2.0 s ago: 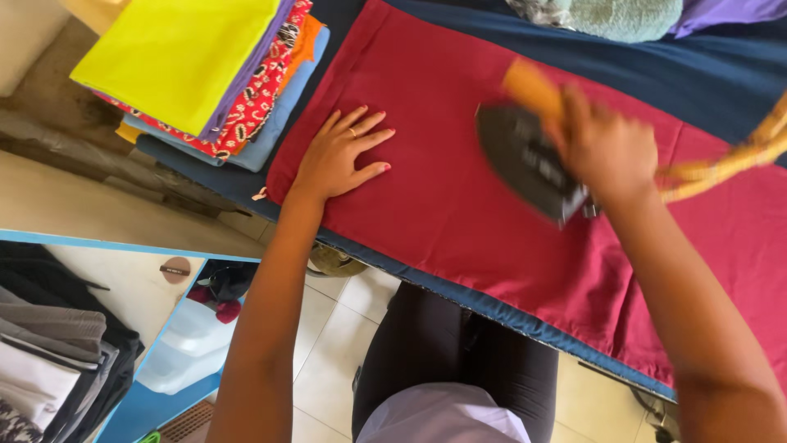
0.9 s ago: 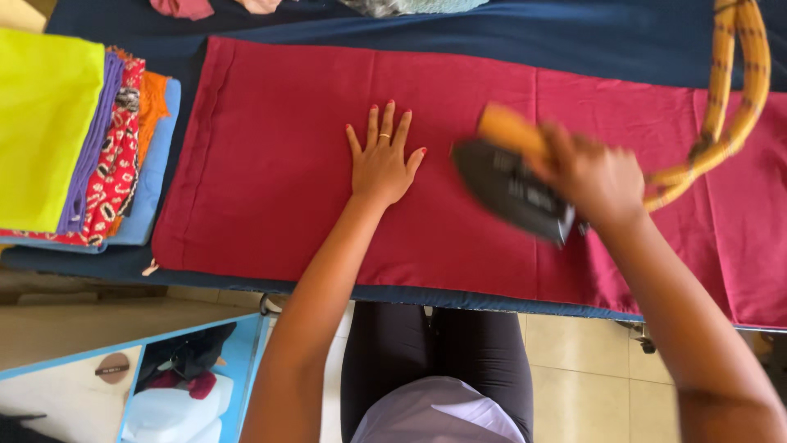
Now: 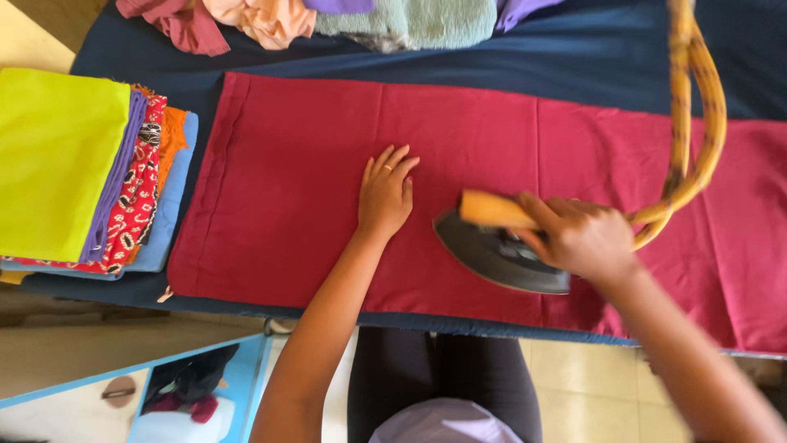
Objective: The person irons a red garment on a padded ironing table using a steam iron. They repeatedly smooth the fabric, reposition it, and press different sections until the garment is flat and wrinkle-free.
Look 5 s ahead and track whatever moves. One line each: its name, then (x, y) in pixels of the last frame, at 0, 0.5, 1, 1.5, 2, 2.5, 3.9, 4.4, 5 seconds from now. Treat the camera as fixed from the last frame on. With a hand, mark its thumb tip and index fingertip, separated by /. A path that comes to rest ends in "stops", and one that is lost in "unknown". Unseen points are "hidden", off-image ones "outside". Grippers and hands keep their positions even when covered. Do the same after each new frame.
steam iron with wooden handle: (507, 241) (457, 134) (395, 216) (341, 103) (335, 238) (522, 192) (731, 222) (742, 205) outside
left hand: (407, 179)/(415, 160) (357, 149)/(361, 131) (263, 149)/(268, 138) (236, 138)/(236, 125) (217, 127)/(227, 105) (308, 171)/(298, 138) (572, 222)/(568, 181) (636, 243)/(629, 199) (646, 267)/(655, 219)
right hand: (512, 226)/(521, 194) (455, 109)/(469, 89) (395, 199)/(426, 183) (321, 72)/(347, 51) (338, 236)/(349, 206) (538, 172)/(574, 164) (781, 202)/(762, 192) (761, 184)/outside outside

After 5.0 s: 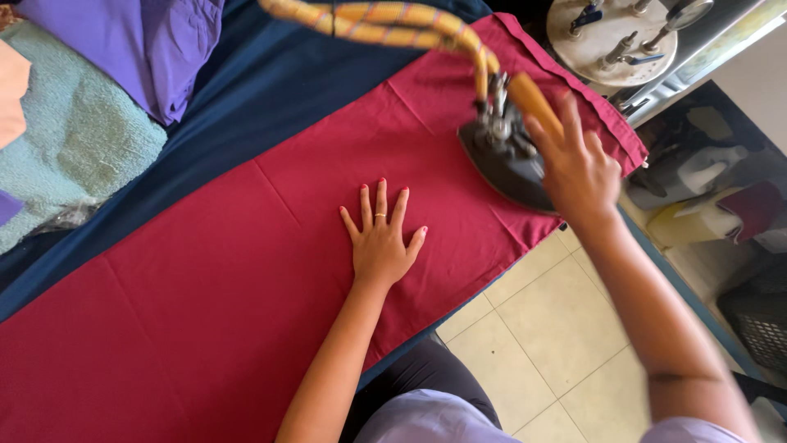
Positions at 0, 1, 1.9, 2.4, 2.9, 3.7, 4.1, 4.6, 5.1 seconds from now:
steam iron with wooden handle: (516, 154) (543, 187) (425, 226) (383, 219) (322, 153) (268, 248) (200, 237) (191, 132) (190, 94)
left hand: (423, 230)/(402, 188) (422, 233)/(402, 193) (302, 289)/(280, 257) (214, 310)/(184, 281) (210, 305)/(186, 281) (211, 298)/(185, 277) (168, 302)/(143, 287) stops
right hand: (558, 150)/(531, 118) (590, 177)/(570, 140) (484, 207)/(479, 174) (426, 183)/(417, 173) (348, 96)/(335, 62) (319, 184)/(339, 167) (244, 181)/(259, 146) (236, 94)/(255, 65) (297, 55)/(291, 32)

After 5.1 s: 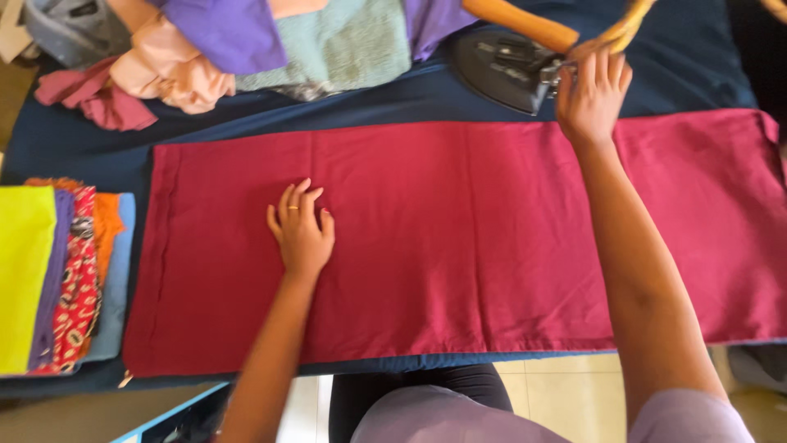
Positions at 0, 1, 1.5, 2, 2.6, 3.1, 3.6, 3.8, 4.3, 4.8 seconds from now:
steam iron with wooden handle: (510, 62) (510, 62) (510, 62) (510, 62) (510, 62) (510, 62) (510, 62) (476, 58) (476, 40) (489, 47)
long red garment: (467, 236) (468, 177) (458, 194) (444, 216) (438, 243) stops
right hand: (561, 71)/(571, 50) (735, 180)/(736, 165) unknown

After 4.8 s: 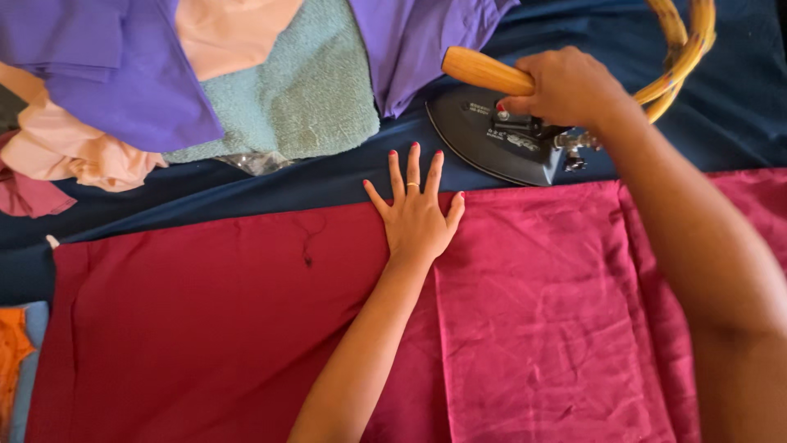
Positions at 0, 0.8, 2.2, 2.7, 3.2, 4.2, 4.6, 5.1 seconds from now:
steam iron with wooden handle: (498, 126) (533, 426) outside outside outside outside outside outside
left hand: (460, 197)/(437, 154) (451, 188)/(436, 147) (234, 228)/(215, 229) (223, 231)/(172, 212) outside (126, 385)/(117, 361) (130, 394)/(110, 369) (56, 350)/(64, 337)
right hand: (501, 105)/(527, 87) (547, 374)/(573, 331) (431, 283)/(481, 278) (359, 268)/(405, 252) (312, 234)/(343, 206) (233, 269)/(272, 236) (222, 343)/(246, 303) (158, 273)/(187, 235)

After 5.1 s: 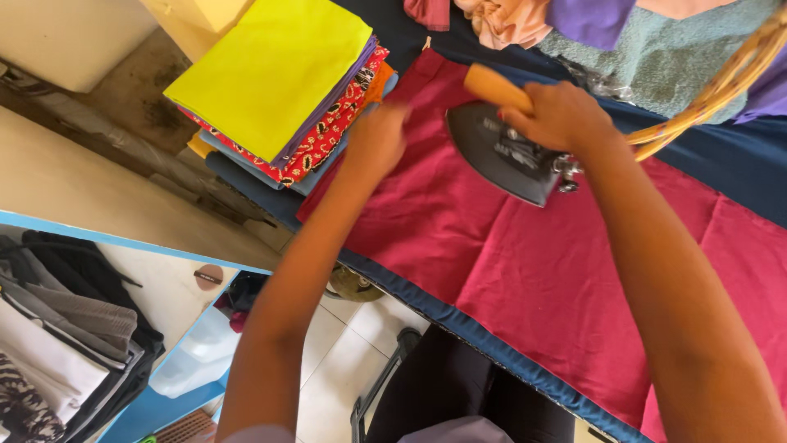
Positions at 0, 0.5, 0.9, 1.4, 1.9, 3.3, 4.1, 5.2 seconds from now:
steam iron with wooden handle: (504, 143) (490, 177) (466, 105) (454, 125) (436, 180) hidden (647, 358) outside
long red garment: (590, 265) (592, 271) (607, 264) (594, 268) (583, 247) (611, 303) stops
left hand: (398, 117)/(405, 114) (423, 23)/(422, 25) (401, 150)/(399, 126) (325, 193)/(299, 180) (316, 188)/(302, 182) (492, 209)/(488, 167) (498, 242)/(500, 197) (643, 316)/(654, 264)
right hand: (505, 115)/(530, 105) (490, 152)/(519, 140) (464, 60)/(500, 61) (442, 82)/(473, 78) (425, 145)/(464, 138) unknown

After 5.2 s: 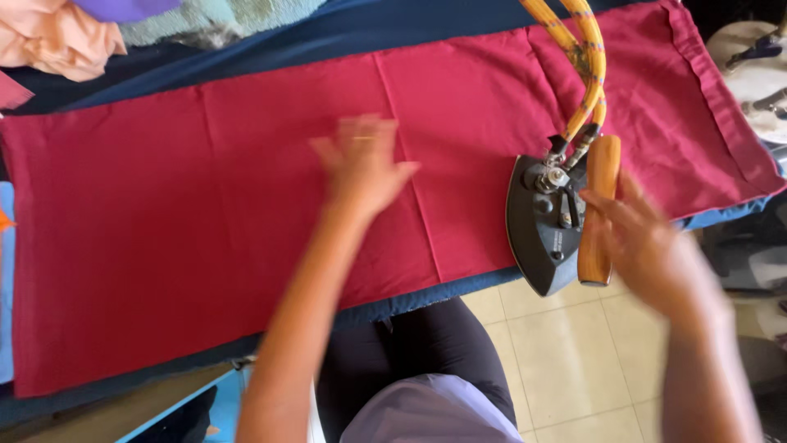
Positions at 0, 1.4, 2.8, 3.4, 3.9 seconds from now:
steam iron with wooden handle: (556, 219) (609, 190) (657, 104) (659, 170) (624, 179)
left hand: (407, 169)/(382, 126) (434, 162)/(417, 121) (536, 185)/(527, 138) (535, 183)/(523, 138) (503, 231)/(500, 172)
right hand: (595, 229)/(580, 199) (645, 188)/(668, 136) (705, 88)/(710, 80) (693, 168)/(747, 118) (660, 168)/(684, 114)

